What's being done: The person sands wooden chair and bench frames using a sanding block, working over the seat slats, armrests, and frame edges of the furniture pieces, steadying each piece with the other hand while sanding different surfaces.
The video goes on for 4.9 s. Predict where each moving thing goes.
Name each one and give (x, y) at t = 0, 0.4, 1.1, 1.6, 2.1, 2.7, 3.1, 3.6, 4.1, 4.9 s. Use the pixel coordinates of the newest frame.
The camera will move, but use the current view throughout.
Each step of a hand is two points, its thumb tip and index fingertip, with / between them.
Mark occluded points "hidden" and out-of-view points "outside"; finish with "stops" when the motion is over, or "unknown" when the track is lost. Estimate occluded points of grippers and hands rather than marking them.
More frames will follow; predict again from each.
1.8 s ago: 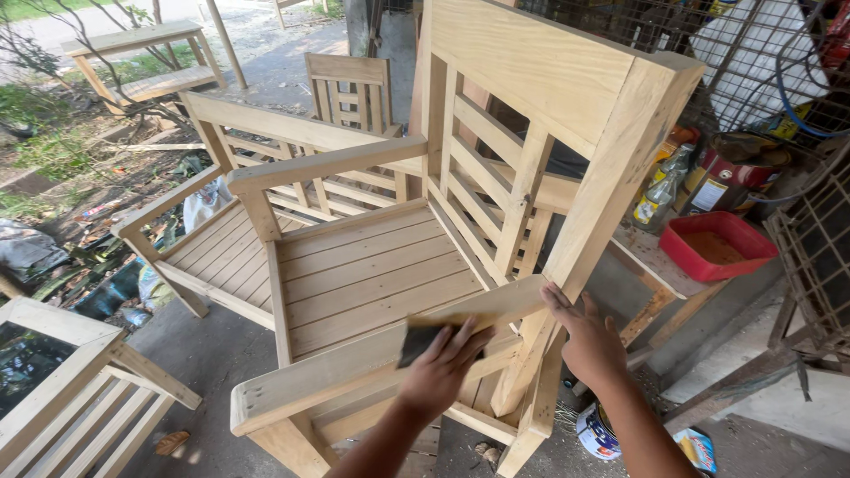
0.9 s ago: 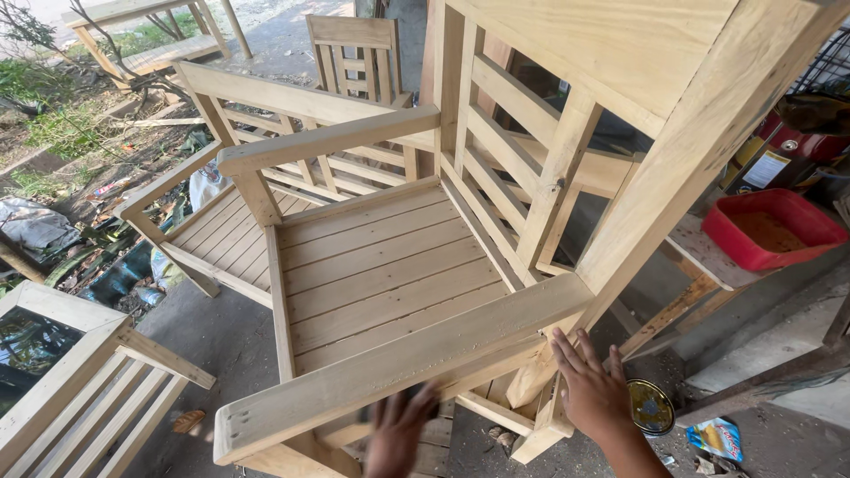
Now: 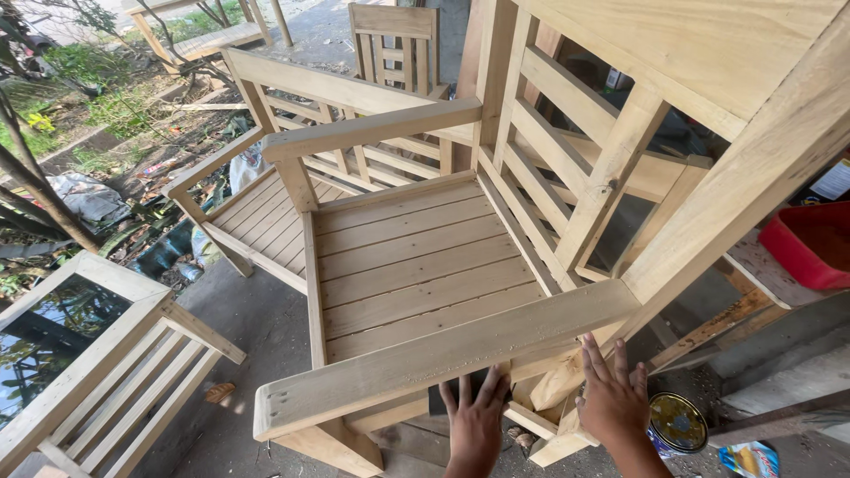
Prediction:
black sandpaper sheet: (458, 393) (416, 402) hidden hidden (499, 351) (513, 348) (455, 365) (465, 365) (468, 370) (385, 403)
left hand: (492, 410)/(496, 381) (443, 421)/(459, 390) (546, 385)/(560, 363) (535, 375)/(554, 357) (526, 376)/(540, 365) (540, 374)/(549, 361) (491, 387)/(500, 369) (501, 382)/(511, 359) (497, 388)/(518, 364) (421, 413)/(436, 382)
right hand: (579, 398)/(585, 344) (608, 365)/(618, 348) (622, 301)/(651, 301) (611, 287)/(641, 286) (602, 279)/(633, 275) (602, 278)/(634, 275) (598, 276)/(634, 270) (599, 281)/(638, 274) (600, 290)/(632, 281) (616, 287)/(645, 287)

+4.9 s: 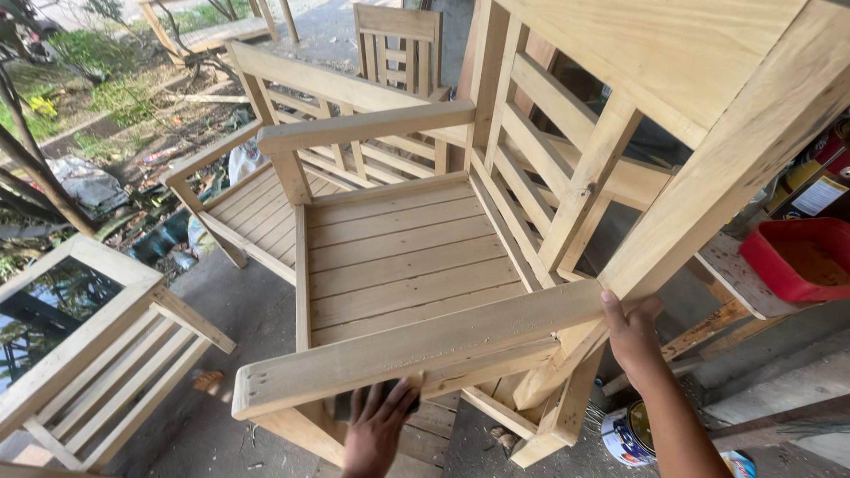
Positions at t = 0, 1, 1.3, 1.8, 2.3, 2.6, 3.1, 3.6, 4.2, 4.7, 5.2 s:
black sandpaper sheet: (372, 400) (487, 368) (511, 359) (377, 398) (441, 393) (396, 396) (417, 377) (421, 386) (400, 391) (392, 384) (417, 386)
left hand: (408, 411)/(424, 381) (533, 381)/(538, 357) (559, 370)/(561, 343) (402, 411)/(410, 368) (424, 395)/(424, 357) (397, 393)/(393, 360) (405, 383)/(395, 362) (394, 392)/(396, 362) (387, 390)/(393, 358) (383, 381)/(390, 356) (400, 386)/(406, 356)
right hand: (604, 294)/(633, 296) (599, 298)/(600, 319) (604, 297)/(604, 310) (608, 287)/(622, 292) (616, 279)/(651, 278) (615, 273)/(653, 272) (614, 270)/(655, 270) (617, 273)/(660, 270) (613, 274)/(653, 276) (555, 319)/(588, 276) (563, 334)/(592, 275)

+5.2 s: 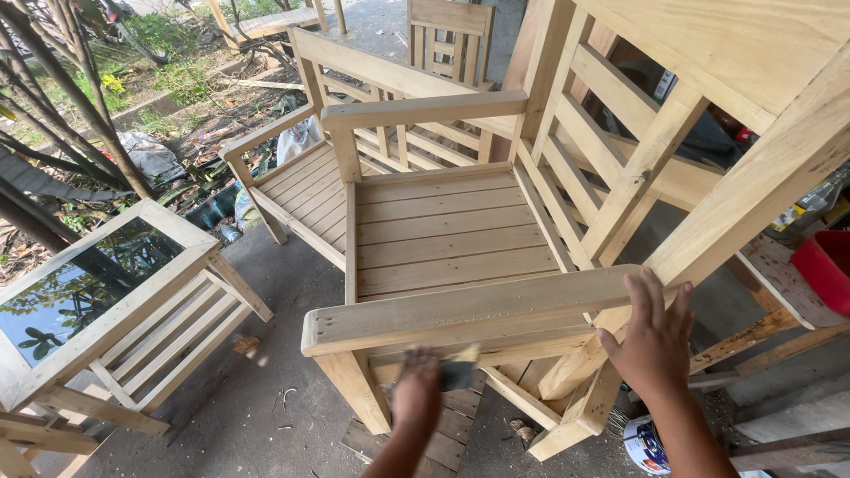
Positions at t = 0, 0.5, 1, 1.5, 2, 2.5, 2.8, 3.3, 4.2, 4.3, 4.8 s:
black sandpaper sheet: (446, 370) (427, 364) (431, 373) (515, 370) (555, 362) (500, 385) (577, 374) (572, 372) (292, 359) (231, 355) (306, 322)
left hand: (430, 369)/(438, 341) (419, 364)/(425, 344) (419, 373)/(428, 350) (491, 366)/(502, 345) (536, 360)/(543, 348) (487, 386)/(507, 361) (553, 370)/(575, 349) (554, 364)/(577, 340) (319, 338)/(305, 314) (276, 330)/(268, 314) (299, 322)/(305, 303)
right hand: (598, 332)/(633, 275) (603, 335)/(635, 274) (605, 340)/(636, 277) (614, 350)/(636, 282) (608, 356)/(633, 283) (602, 361)/(631, 285) (612, 362)/(634, 286) (608, 361)/(632, 284) (694, 273)/(675, 268) (707, 264)/(677, 259) (723, 258)/(690, 252)

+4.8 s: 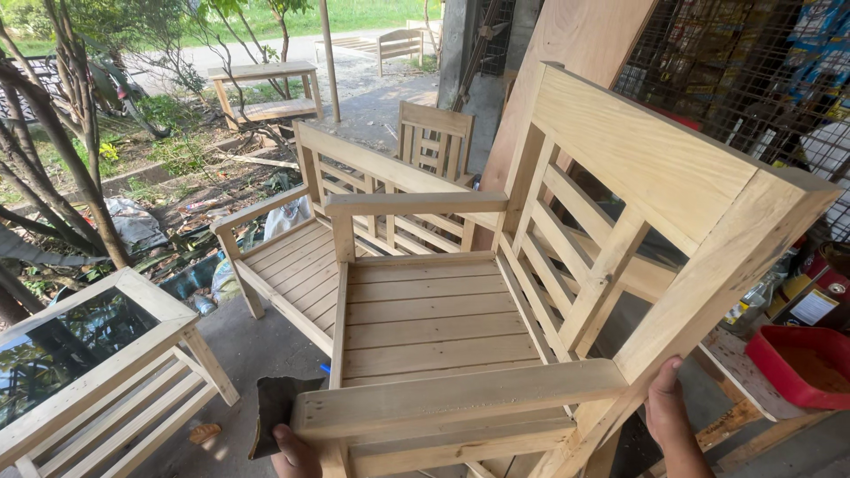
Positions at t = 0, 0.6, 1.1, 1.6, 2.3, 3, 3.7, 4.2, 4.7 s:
black sandpaper sheet: (282, 409) (274, 366) (286, 294) (336, 223) (388, 228) (445, 251) (426, 361) (427, 338) (425, 350)
wooden armchair with slatted seat: (475, 321) (475, 325) (480, 332) (493, 343) (535, 300) (525, 317) stops
left hand: (275, 409)/(282, 387) (275, 371)/(289, 355) (283, 304)/(303, 299) (330, 229)/(347, 251) (391, 246)/(379, 232) (431, 280)/(426, 233) (427, 356)/(431, 315) (430, 343)/(429, 294) (433, 351)/(442, 317)
right hand: (684, 354)/(656, 345) (690, 346)/(669, 341) (718, 376)/(706, 380) (795, 370)/(770, 397) (734, 370)/(742, 394) (414, 330)/(450, 285) (429, 375)/(467, 311) (430, 363)/(453, 319) (469, 373)/(515, 343)

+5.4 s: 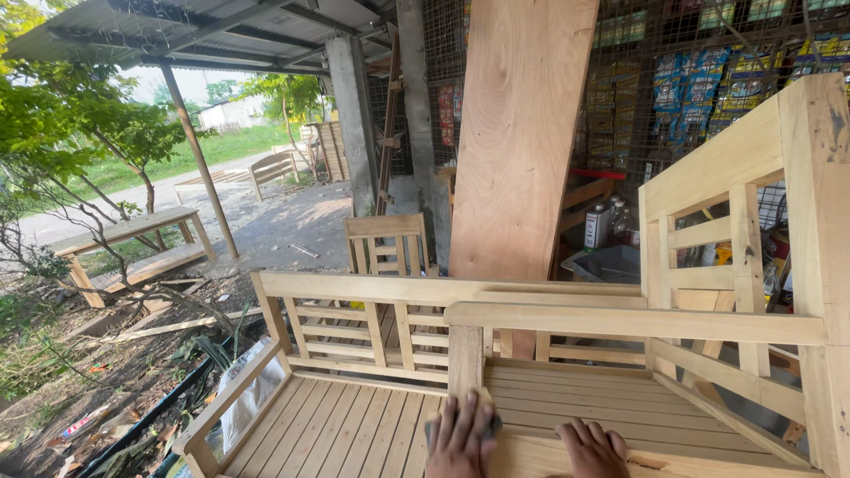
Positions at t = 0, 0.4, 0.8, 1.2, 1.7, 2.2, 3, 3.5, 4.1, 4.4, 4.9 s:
black sandpaper sheet: (462, 422) (451, 468) (447, 453) (451, 400) (452, 389) (451, 388) (440, 339) (444, 324) (478, 316) (351, 290) (531, 321)
left hand: (494, 424)/(485, 389) (488, 455)/(484, 420) (482, 447)/(480, 410) (479, 418)/(480, 386) (478, 401)/(477, 369) (477, 400)/(472, 367) (473, 348)/(464, 320) (472, 325)/(461, 300) (469, 316)/(457, 302) (387, 307)/(364, 284) (549, 329)/(566, 311)
right hand: (541, 463)/(562, 428) outside/(563, 434) outside/(562, 442) outside/(560, 433) outside/(560, 441) outside/(564, 441) outside/(564, 435) outside/(559, 437) outside/(559, 442) outside/(563, 443) outside/(567, 442)

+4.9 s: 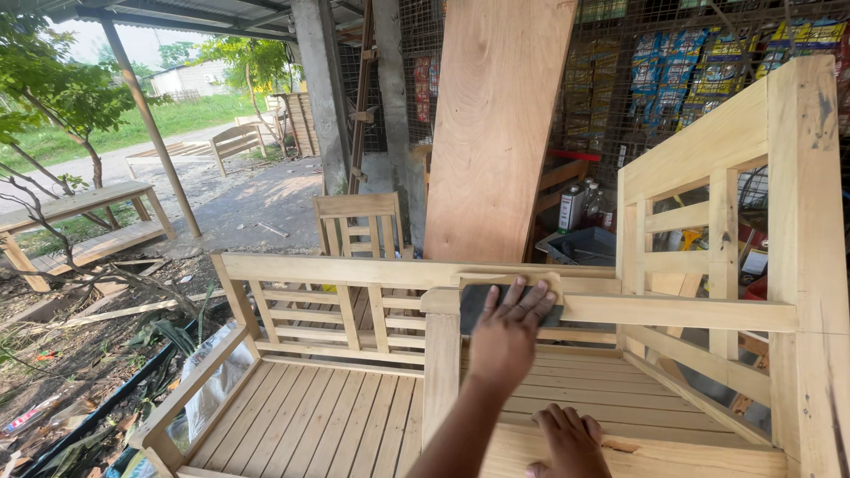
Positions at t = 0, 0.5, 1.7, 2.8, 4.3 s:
black sandpaper sheet: (507, 303) (466, 307) (407, 293) (403, 296) (436, 311)
left hand: (525, 311)/(543, 292) (470, 322)/(496, 305) (431, 308)/(453, 297) (419, 313)/(442, 297) (466, 307)/(472, 281)
right hand: (531, 475)/(538, 419) (527, 477)/(536, 422) (521, 446)/(537, 417) (533, 466)/(532, 404) (665, 426)/(686, 356)

